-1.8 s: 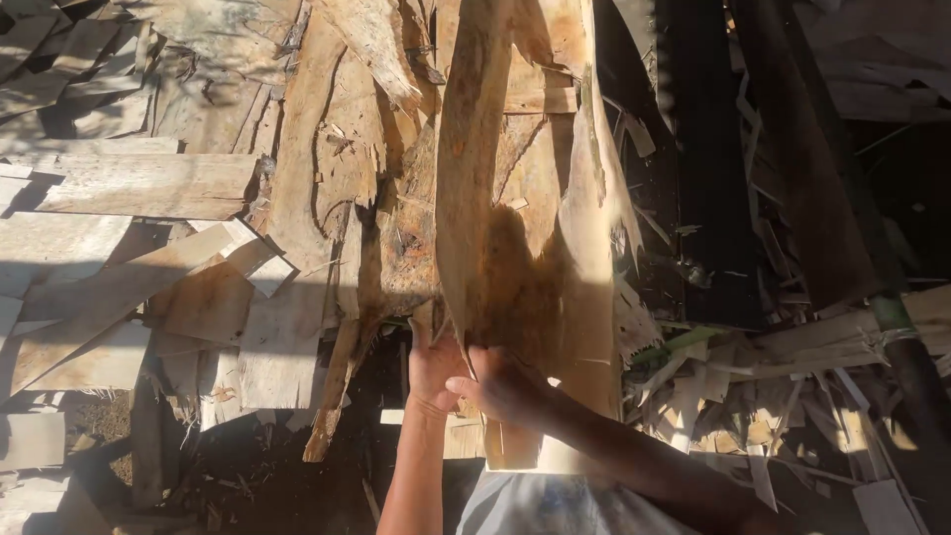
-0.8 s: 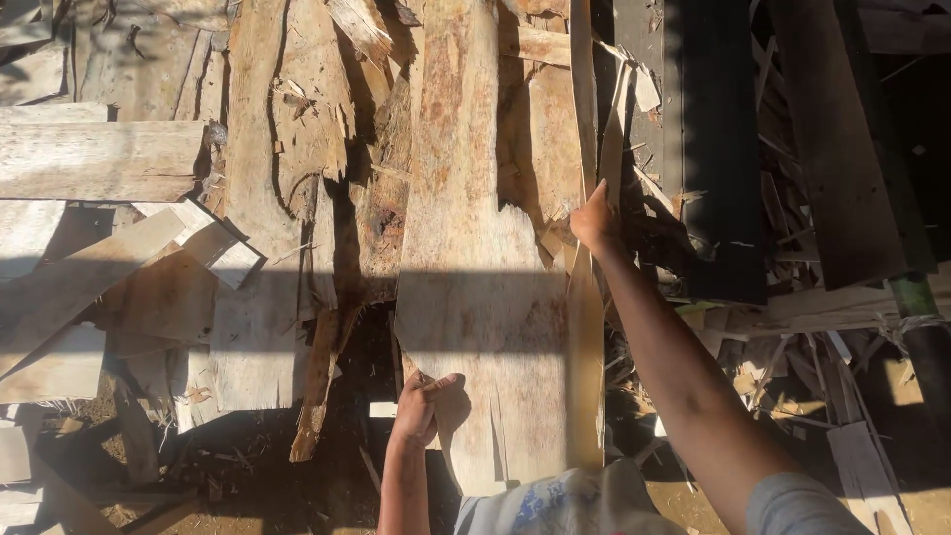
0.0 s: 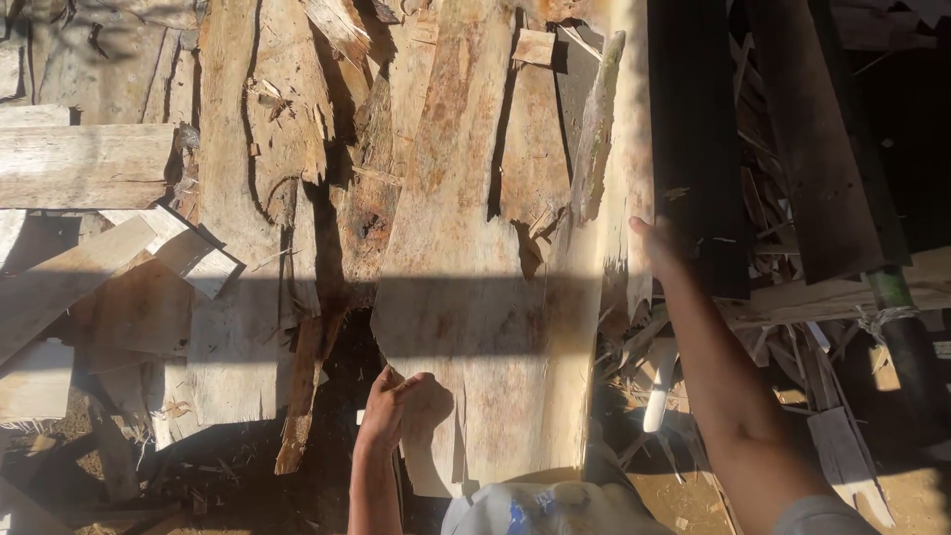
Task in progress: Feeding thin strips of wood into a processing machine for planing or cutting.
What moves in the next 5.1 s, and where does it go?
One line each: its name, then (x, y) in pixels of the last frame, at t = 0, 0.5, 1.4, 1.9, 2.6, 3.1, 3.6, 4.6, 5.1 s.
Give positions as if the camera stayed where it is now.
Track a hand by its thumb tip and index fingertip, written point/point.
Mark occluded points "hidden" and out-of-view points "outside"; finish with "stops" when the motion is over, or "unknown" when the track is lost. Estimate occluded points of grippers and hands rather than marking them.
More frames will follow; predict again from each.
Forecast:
wide ragged wood veneer sheet: (467, 253) (468, 244) (476, 244) (482, 228) (641, 279) (691, 291) (706, 314) (699, 248) (699, 249)
narrow dark bark strip: (597, 134) (597, 115) (670, 288) hidden hidden hidden hidden hidden hidden
left hand: (420, 372)/(417, 355) (432, 374)/(426, 364) (426, 347)/(428, 334) (412, 303)/(421, 294) (588, 357)/(582, 329) (668, 406)/(653, 375) (732, 444)/(718, 415) (684, 272)/(677, 271) (704, 302)/(699, 308)
right hand: (630, 218)/(641, 214) (590, 192)/(603, 197) (692, 397)/(699, 389) (581, 384)/(576, 376) (741, 431)/(733, 423) (788, 451)/(780, 446) (789, 472)/(781, 466) (785, 404)/(786, 396) (764, 441)/(765, 435)

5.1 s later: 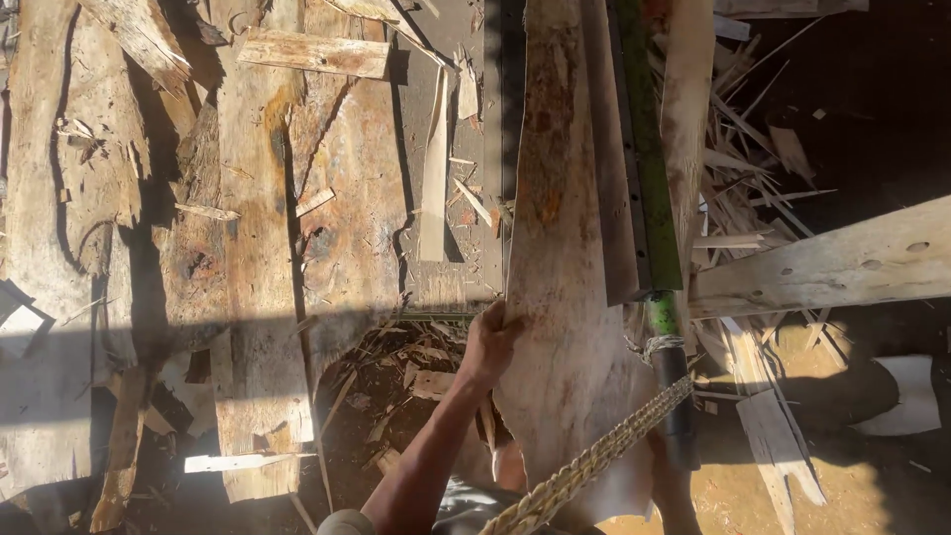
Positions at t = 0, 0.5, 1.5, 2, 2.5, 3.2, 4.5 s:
wide ragged wood veneer sheet: (562, 245) (569, 264) (592, 312) (569, 325) (539, 292) (557, 200) (539, 201)
green cutter blade lever with black handle: (648, 171) (648, 171) (648, 171) (648, 171) (648, 171) (648, 171) (647, 132)
left hand: (524, 317)/(522, 323) (543, 352)/(527, 367) (560, 417)/(556, 390) (506, 419)/(515, 417) (488, 363)/(485, 343) (519, 299)/(519, 288) (522, 302)/(522, 297)
right hand: (651, 438)/(657, 431) (651, 456)/(646, 460) (588, 476)/(591, 476) (605, 491)/(609, 493) (676, 440)/(661, 436) (674, 386)/(701, 361) (642, 381)/(662, 341)

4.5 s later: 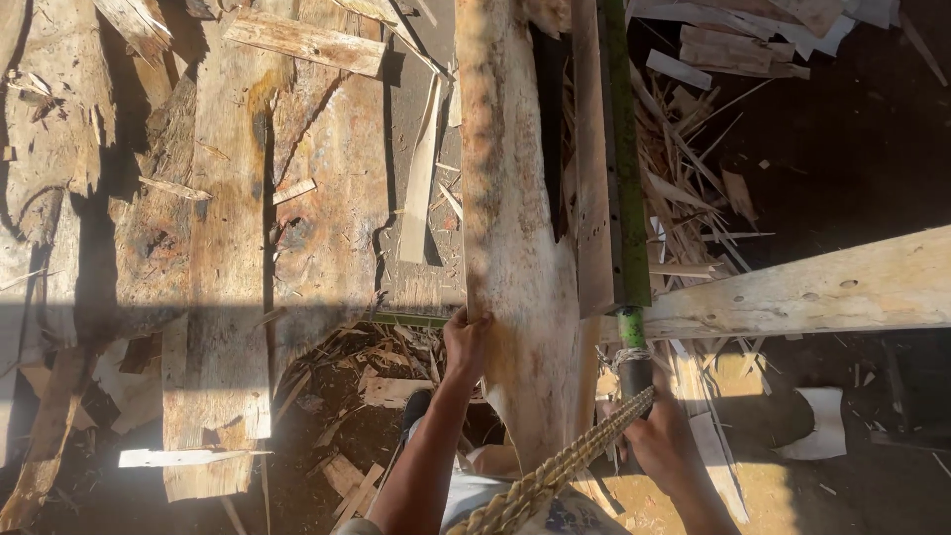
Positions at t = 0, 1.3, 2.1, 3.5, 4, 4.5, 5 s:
wide ragged wood veneer sheet: (513, 223) (523, 240) (512, 242) (514, 244) (511, 252) (512, 242) (506, 255)
green cutter blade lever with black handle: (624, 171) (634, 174) (619, 173) (611, 180) (614, 177) (604, 173) (596, 194)
left hand: (487, 320)/(487, 315) (486, 322)/(485, 311) (481, 329)/(482, 321) (481, 331)/(482, 323) (475, 352)/(477, 349) (481, 346)/(484, 347) (483, 350)/(485, 346)
right hand: (603, 406)/(622, 368) (612, 408)/(632, 363) (605, 402)/(626, 358) (598, 395)/(616, 357) (594, 386)/(615, 355) (596, 391)/(610, 369) (585, 394)/(597, 360)

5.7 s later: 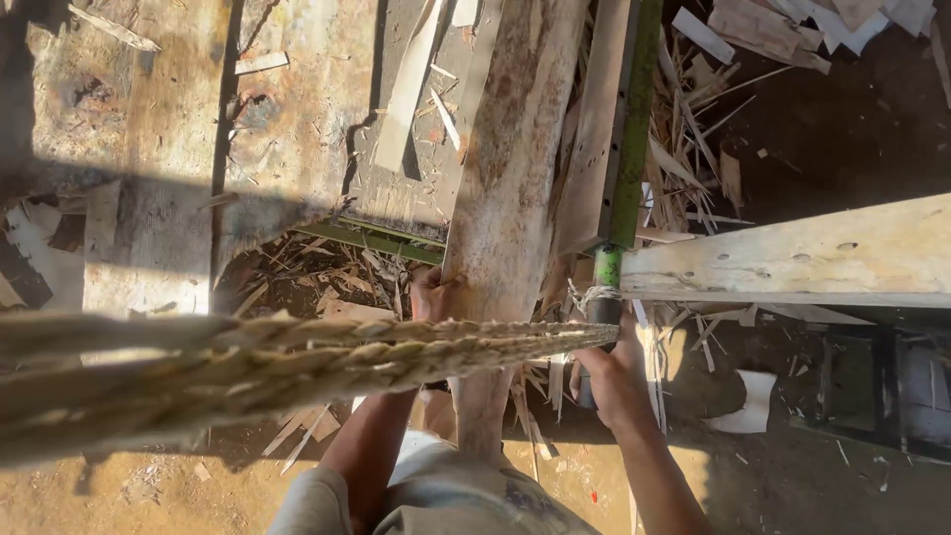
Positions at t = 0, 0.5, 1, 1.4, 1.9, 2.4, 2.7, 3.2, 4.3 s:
wide ragged wood veneer sheet: (508, 178) (514, 157) (514, 166) (522, 155) (506, 164) (509, 173) (515, 193) (523, 126) (494, 144)
green cutter blade lever with black handle: (633, 126) (646, 112) (638, 128) (645, 118) (660, 97) (662, 99) (626, 142) (661, 62) (661, 67)
left hand: (460, 279)/(461, 274) (455, 260)/(456, 263) (460, 261)/(463, 261) (468, 241)/(468, 247) (446, 255)/(450, 248) (450, 262)/(454, 257) (455, 268)/(458, 259) (461, 234)/(462, 228) (428, 229)/(436, 223)
right hand: (568, 345)/(581, 317) (574, 336)/(586, 312) (559, 333)/(567, 317) (573, 345)/(582, 324) (584, 338)/(594, 315) (581, 342)/(594, 323) (555, 341)/(573, 330) (582, 327)/(591, 311) (578, 321)/(592, 316)

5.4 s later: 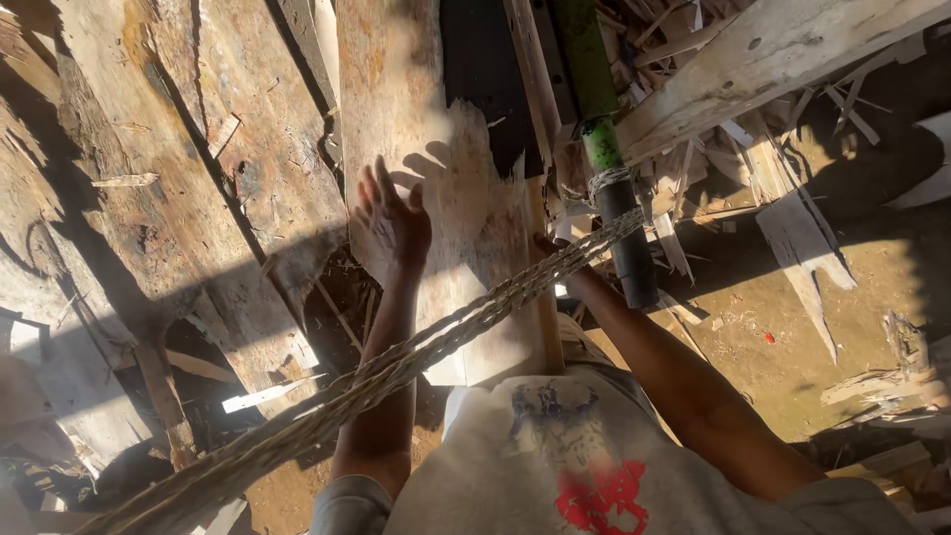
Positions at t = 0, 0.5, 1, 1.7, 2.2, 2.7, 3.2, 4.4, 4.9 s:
wide ragged wood veneer sheet: (409, 119) (406, 114) (396, 75) (385, 91) (382, 100) (405, 124) (390, 83) hidden hidden
green cutter blade lever with black handle: (575, 45) (575, 45) (575, 45) (575, 45) (575, 45) (575, 45) (575, 45) outside outside
long pale curled veneer strip: (544, 238) (633, 162) (604, 75) outside outside outside stops
left hand: (419, 189)/(376, 161) (493, 159)/(456, 126) (491, 157)/(454, 123) (463, 189)/(422, 156) (363, 242)/(353, 230) (368, 226)/(366, 213) (387, 233)/(392, 223) unknown
right hand: (539, 227)/(558, 225) (645, 237)/(651, 243) (614, 219)/(602, 229) (691, 196)/(688, 200) (653, 102)/(655, 114) (177, 174)/(152, 137) (607, 191)/(605, 163) (563, 282)/(568, 262) (391, 234)/(409, 212)

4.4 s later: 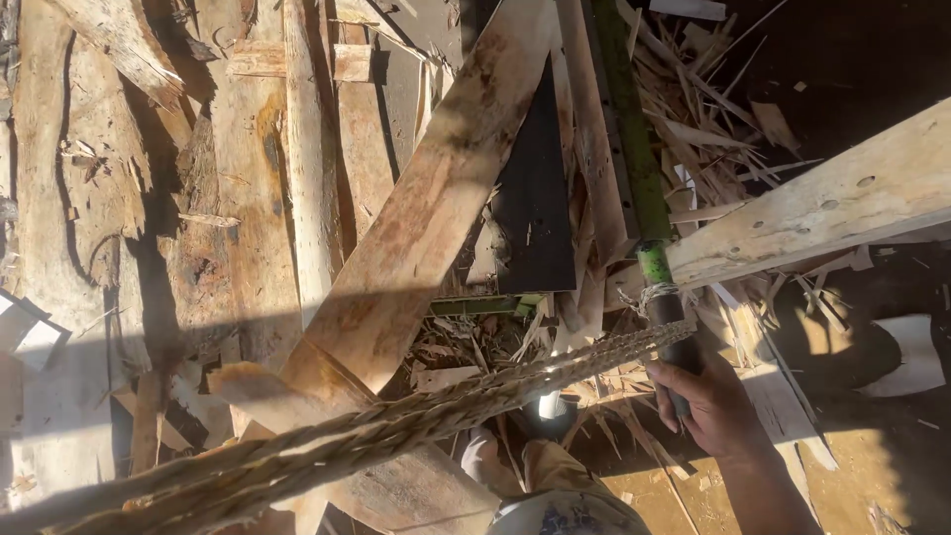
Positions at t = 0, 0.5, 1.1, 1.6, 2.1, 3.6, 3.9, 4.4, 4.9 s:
wide ragged wood veneer sheet: hidden hidden (337, 240) (380, 222) (412, 243) (537, 195) (540, 168) (545, 147) (549, 160)
green cutter blade lever with black handle: (632, 134) (646, 149) (646, 149) (646, 149) (646, 149) (646, 149) (631, 149) (628, 139) (634, 148)
right hand: (661, 367)/(659, 355) (478, 316)/(482, 305) (391, 281)/(373, 274) (485, 381)/(491, 379) (503, 373)/(500, 354) (688, 350)/(691, 325) (646, 361)/(658, 323) (650, 358)/(657, 304) (647, 344)/(665, 310)

